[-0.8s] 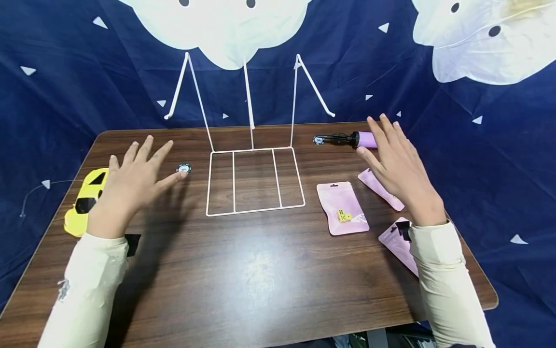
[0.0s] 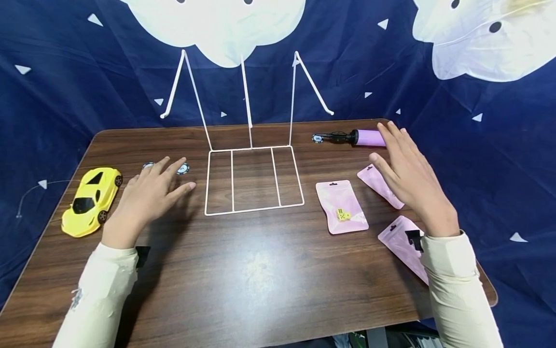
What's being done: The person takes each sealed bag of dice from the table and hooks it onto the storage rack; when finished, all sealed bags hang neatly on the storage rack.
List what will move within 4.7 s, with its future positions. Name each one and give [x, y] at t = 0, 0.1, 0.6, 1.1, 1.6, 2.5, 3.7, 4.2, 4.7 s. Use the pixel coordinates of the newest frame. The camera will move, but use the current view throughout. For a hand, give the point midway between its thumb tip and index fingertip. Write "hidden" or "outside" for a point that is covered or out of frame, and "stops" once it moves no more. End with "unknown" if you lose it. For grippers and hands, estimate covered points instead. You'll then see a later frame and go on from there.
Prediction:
left hand: [181, 170] [184, 172] [192, 188] [191, 195] [194, 203] [200, 211] [199, 216] stops
right hand: [369, 138] [370, 139] [376, 145] [375, 155] [385, 166] [399, 175] [417, 195] [420, 204] [424, 219]

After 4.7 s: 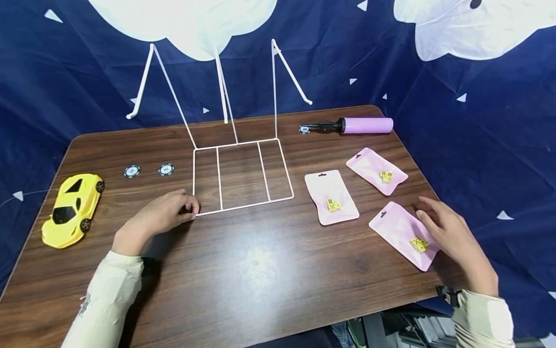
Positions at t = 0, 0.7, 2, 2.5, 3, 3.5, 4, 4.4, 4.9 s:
pink sealed bag of yellow dice: [405, 234] [405, 234] [407, 235] [407, 232] [405, 223] [400, 212] [396, 192] [394, 180] [395, 164]
right hand: [413, 205] [417, 219] [420, 230] [424, 228] [425, 223] [422, 214] [419, 201] [416, 188] [417, 173]

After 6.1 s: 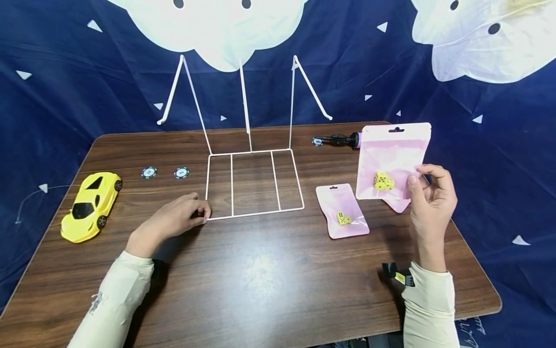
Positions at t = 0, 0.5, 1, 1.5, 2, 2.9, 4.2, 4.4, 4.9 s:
pink sealed bag of yellow dice: [392, 162] [385, 159] [370, 157] [350, 159] [330, 161] [309, 164] [295, 153] [290, 156] [285, 159]
left hand: [197, 221] [197, 222] [197, 221] [198, 221] [197, 222] [198, 221] [198, 222] [193, 219] [178, 211]
right hand: [407, 171] [400, 167] [387, 166] [367, 168] [349, 170] [330, 171] [319, 161] [315, 163] [309, 164]

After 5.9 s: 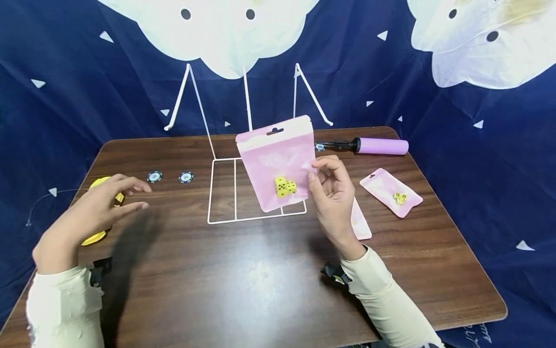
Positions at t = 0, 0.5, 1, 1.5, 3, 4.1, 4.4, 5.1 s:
pink sealed bag of yellow dice: [278, 164] [270, 164] [256, 164] [240, 163] [185, 167] [180, 163] [183, 164] [181, 133]
left hand: [138, 200] [126, 193] [124, 196] [126, 198] [125, 198] [125, 198] stops
right hand: [303, 169] [297, 168] [281, 171] [267, 171] [219, 171] [212, 166] [211, 165] [225, 153]

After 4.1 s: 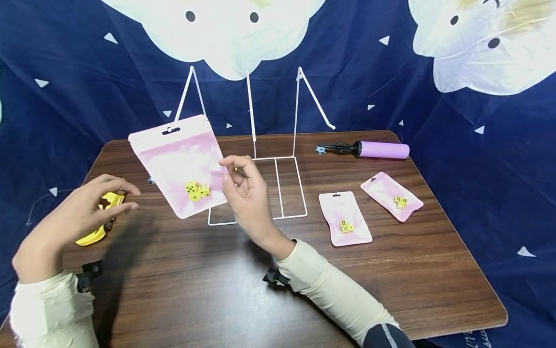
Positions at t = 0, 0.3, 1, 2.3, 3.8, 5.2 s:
pink sealed bag of yellow dice: [182, 166] [185, 166] [184, 138] stops
left hand: [127, 201] [126, 201] [130, 202] [164, 206] [201, 220] [203, 223]
right hand: [214, 170] [213, 169] [227, 157] [272, 162] [325, 173] [369, 202]

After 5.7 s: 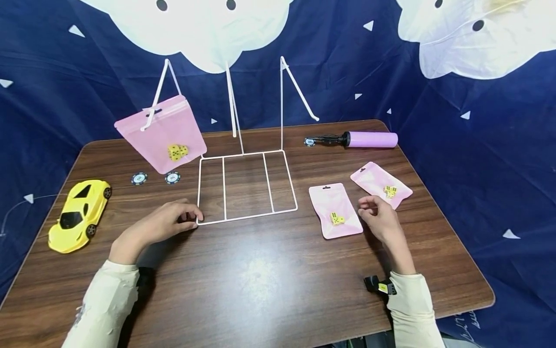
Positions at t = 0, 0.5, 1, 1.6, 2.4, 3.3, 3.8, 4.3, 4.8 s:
pink sealed bag of yellow dice: [335, 211] [335, 211] [337, 211] [338, 208] [347, 188] [370, 166] [370, 158] [370, 155] [369, 153]
right hand: [354, 208] [352, 212] [350, 214] [352, 208] [361, 197] [383, 179] [383, 173] stops

